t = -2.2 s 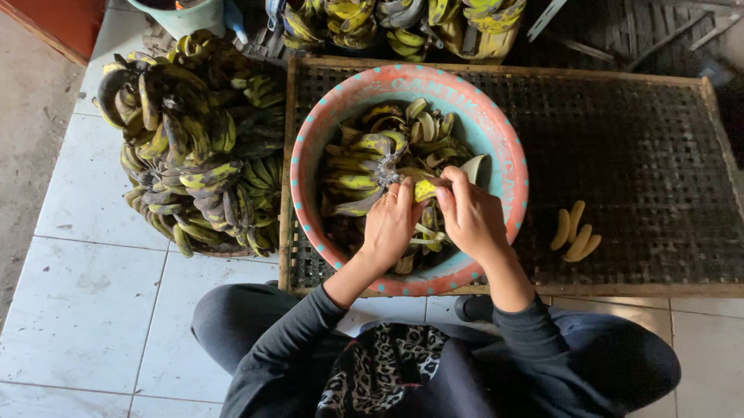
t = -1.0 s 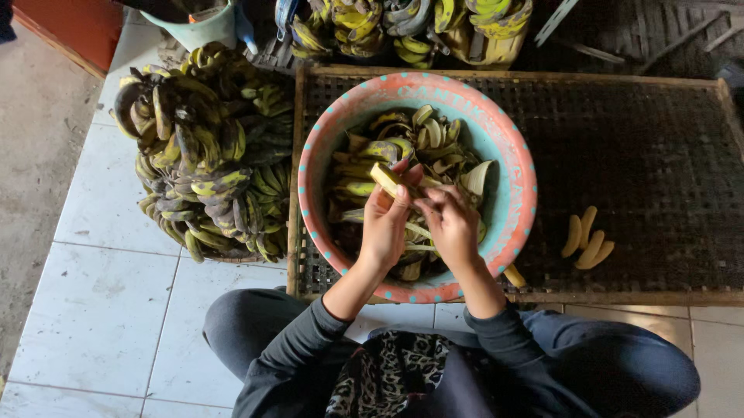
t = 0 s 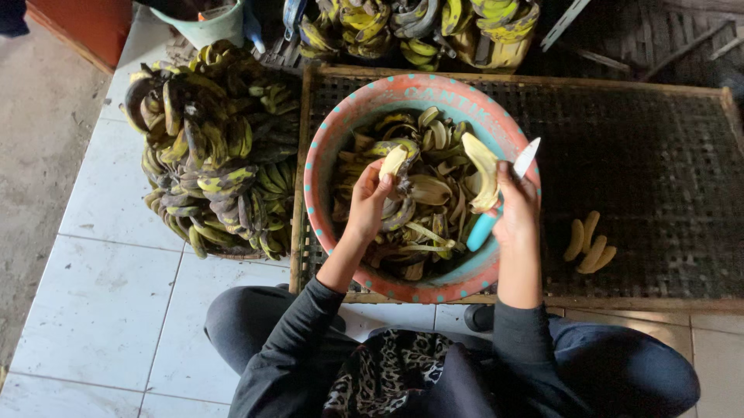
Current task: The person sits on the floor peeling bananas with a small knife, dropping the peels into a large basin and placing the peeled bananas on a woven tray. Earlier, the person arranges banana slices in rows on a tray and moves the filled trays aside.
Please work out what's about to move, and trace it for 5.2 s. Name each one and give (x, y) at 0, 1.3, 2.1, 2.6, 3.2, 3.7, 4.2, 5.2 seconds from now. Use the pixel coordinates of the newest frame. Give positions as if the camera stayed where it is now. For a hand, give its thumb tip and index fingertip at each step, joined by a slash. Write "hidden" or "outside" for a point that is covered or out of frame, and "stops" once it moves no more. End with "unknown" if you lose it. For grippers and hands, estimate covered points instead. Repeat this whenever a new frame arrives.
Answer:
small knife with turquoise handle: (501, 199) (466, 203) (587, 221) hidden hidden (485, 224) (484, 216) (481, 196)
small banana: (393, 165) (445, 193) (533, 226) (585, 245) stops
small banana: hidden (373, 210) (400, 182) (437, 199) (428, 214) (374, 195) (409, 189) (413, 187)
left hand: (392, 174)/(396, 159) (444, 223)/(443, 187) (405, 195)/(402, 177) (429, 203)/(432, 206) (424, 217)/(418, 194) (383, 204)/(374, 171) (406, 191)/(408, 167) (412, 192)/(416, 176)
right hand: (490, 169)/(482, 172) (438, 199)/(447, 185) (579, 190)/(593, 182) (457, 201)/(458, 171) (449, 210)/(443, 209) (477, 189)/(473, 210) (429, 200)/(437, 196) (446, 198)/(461, 172)

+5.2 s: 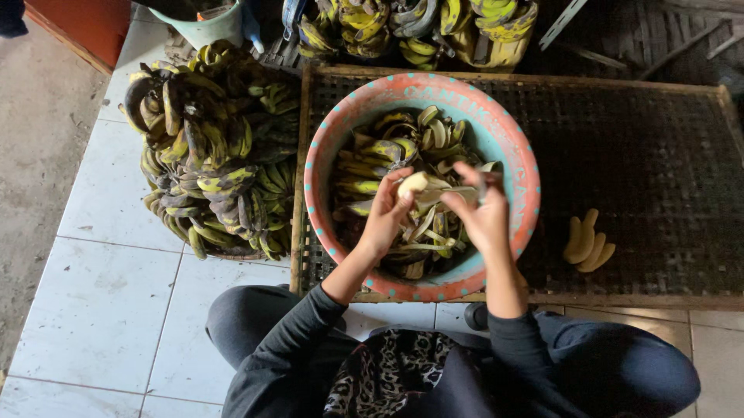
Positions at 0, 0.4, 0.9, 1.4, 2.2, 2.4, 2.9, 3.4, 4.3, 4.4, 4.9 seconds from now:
small knife with turquoise handle: (481, 195) (463, 206) (458, 203) (600, 251) hidden hidden hidden hidden hidden hidden hidden
small banana: (413, 186) (400, 182) (435, 188) (591, 226) hidden hidden hidden hidden hidden hidden hidden
small banana: hidden hidden (370, 205) (362, 200) (416, 228) (430, 224) (421, 220) (419, 216) (419, 221) (418, 220) (412, 208)
left hand: (412, 191)/(416, 175) (399, 184)/(405, 179) (433, 203)/(433, 177) (385, 209)/(370, 197) (393, 204)/(418, 217) (408, 207)/(432, 212) (403, 213)/(426, 211) (398, 195)/(424, 197) (411, 211)/(433, 211) (411, 212)/(427, 212) (411, 208)/(425, 201)
right hand: (446, 197)/(461, 171) (426, 201)/(430, 193) (427, 204)/(436, 193) (585, 216)/(599, 228) (423, 249)/(436, 226) (436, 238)/(449, 217) (439, 224)/(448, 212) (440, 245)/(444, 225) (441, 234)/(450, 215) (441, 231)/(450, 215) (426, 249)/(432, 238)

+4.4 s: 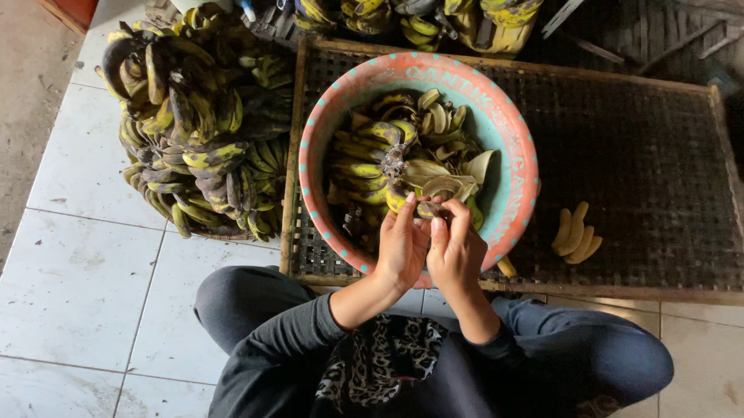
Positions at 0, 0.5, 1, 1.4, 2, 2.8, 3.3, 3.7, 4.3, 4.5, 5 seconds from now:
small knife with turquoise handle: hidden hidden hidden (466, 188) (447, 217) (464, 202) (459, 219) (481, 215) (473, 204) (475, 197) (507, 224)
small banana: (416, 206) (411, 193) (409, 214) (417, 187) (403, 197) (422, 193) (414, 193) (443, 188) (422, 184) (421, 187) (478, 195)
left hand: (407, 197)/(423, 198) (408, 193)/(422, 186) (409, 214)/(425, 184) (415, 195)/(422, 181) (396, 193)/(417, 183) (425, 203)/(426, 183) (389, 173)/(393, 176) (410, 185)/(423, 184) (414, 196)/(423, 183) (423, 200)/(420, 189) (408, 186)/(402, 181)
right hand: (437, 218)/(447, 202) (421, 235)/(428, 224) (480, 185)/(471, 183) (445, 188)/(450, 170) (427, 199)/(425, 194) (434, 190)/(429, 179) (457, 187)/(451, 197) (477, 178)/(468, 187) (460, 176)/(467, 165) (446, 190)/(449, 168) (496, 194)/(487, 196)

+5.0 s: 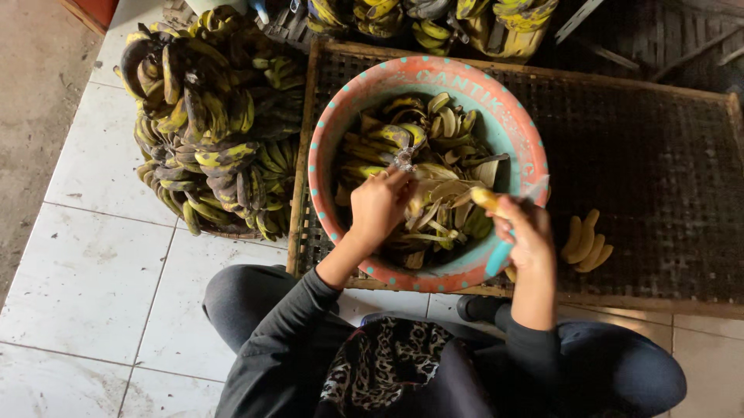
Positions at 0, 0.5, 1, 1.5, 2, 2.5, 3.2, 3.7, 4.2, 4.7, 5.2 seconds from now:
small knife with turquoise handle: (515, 230) (651, 242) (420, 119) (439, 142) (465, 172) (501, 215) (476, 200) (468, 196) (459, 193) (451, 189) (494, 185)
small banana: (487, 200) (563, 233) stops
small banana: hidden (594, 193) (409, 200) (419, 180) (424, 174) (433, 185) (420, 228) (396, 175) (384, 170) (412, 185) (388, 180)
left hand: (416, 189)/(410, 184) (579, 189)/(579, 186) (408, 224)/(418, 191) (413, 191)/(424, 145) (432, 182)/(430, 153) (433, 198)/(430, 177) (425, 219)/(432, 212) (388, 170)/(394, 147) (392, 176)/(381, 149) (413, 199)/(414, 168) (383, 183)/(375, 149)
right hand: (505, 200)/(496, 201) (626, 227)/(649, 239) (404, 123)/(423, 133) (430, 180)/(434, 164) (427, 195)/(442, 169) (437, 188)/(446, 171) (476, 165)/(462, 181) (428, 190)/(439, 173) (415, 178)/(419, 177) (432, 173)/(425, 174) (469, 182)/(475, 172)

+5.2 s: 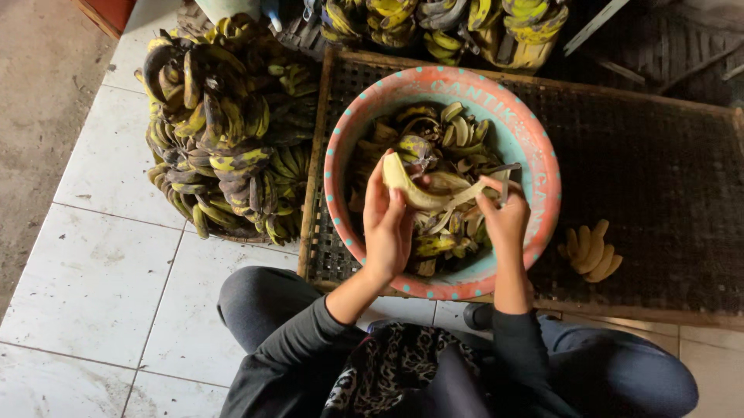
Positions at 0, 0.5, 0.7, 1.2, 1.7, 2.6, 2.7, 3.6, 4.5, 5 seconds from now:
small knife with turquoise handle: (505, 195) (458, 229) (454, 223) (543, 190) (601, 239) hidden hidden (502, 246) hidden hidden
small banana: (409, 188) (410, 195) (412, 195) (401, 176) (589, 212) (560, 245) stops
small banana: hidden hidden hidden hidden hidden (414, 182) (419, 188) (420, 192) (422, 196) (443, 191)
left hand: (399, 191)/(391, 157) (383, 174)/(405, 164) (439, 203)/(422, 176) (411, 189)/(405, 168) (425, 190)/(405, 164) (408, 166)/(389, 166) (409, 168)/(391, 168) (421, 180)/(444, 186) (433, 209)/(437, 198) (442, 199)/(446, 192)
right hand: (479, 191)/(486, 181) (433, 212)/(430, 211) (442, 199)/(436, 207) (521, 179)/(518, 174) (587, 206)/(591, 223) (405, 188)/(418, 171) (410, 196)/(419, 183) (442, 222)/(452, 198) (456, 192)/(462, 185) (504, 161)/(518, 145)

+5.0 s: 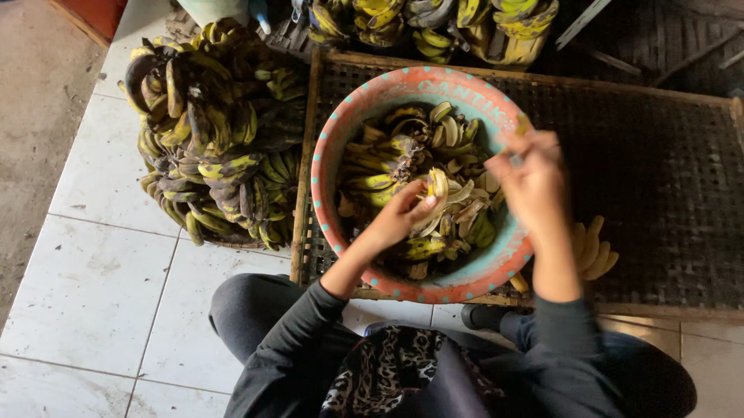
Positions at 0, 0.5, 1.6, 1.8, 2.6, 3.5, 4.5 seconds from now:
small knife with turquoise handle: hidden (465, 204) (459, 199) (499, 225) (600, 196) (465, 218) (481, 260)
small banana: (434, 193) (435, 191) (443, 177) (480, 187) hidden (581, 241) (581, 241)
small banana: hidden hidden hidden hidden (387, 210) (415, 233) (405, 187)
left hand: (434, 201)/(438, 193) (428, 198)/(431, 192) (425, 188)/(434, 170) (417, 202)/(404, 193) (402, 185)/(388, 188) (416, 209)/(437, 217) (423, 203)/(414, 174)
right hand: (493, 162)/(507, 145) (451, 184)/(441, 187) (433, 200)/(439, 186) (475, 202)/(477, 197) (577, 196)/(588, 190) (466, 217)/(468, 201) (466, 257)/(473, 223)

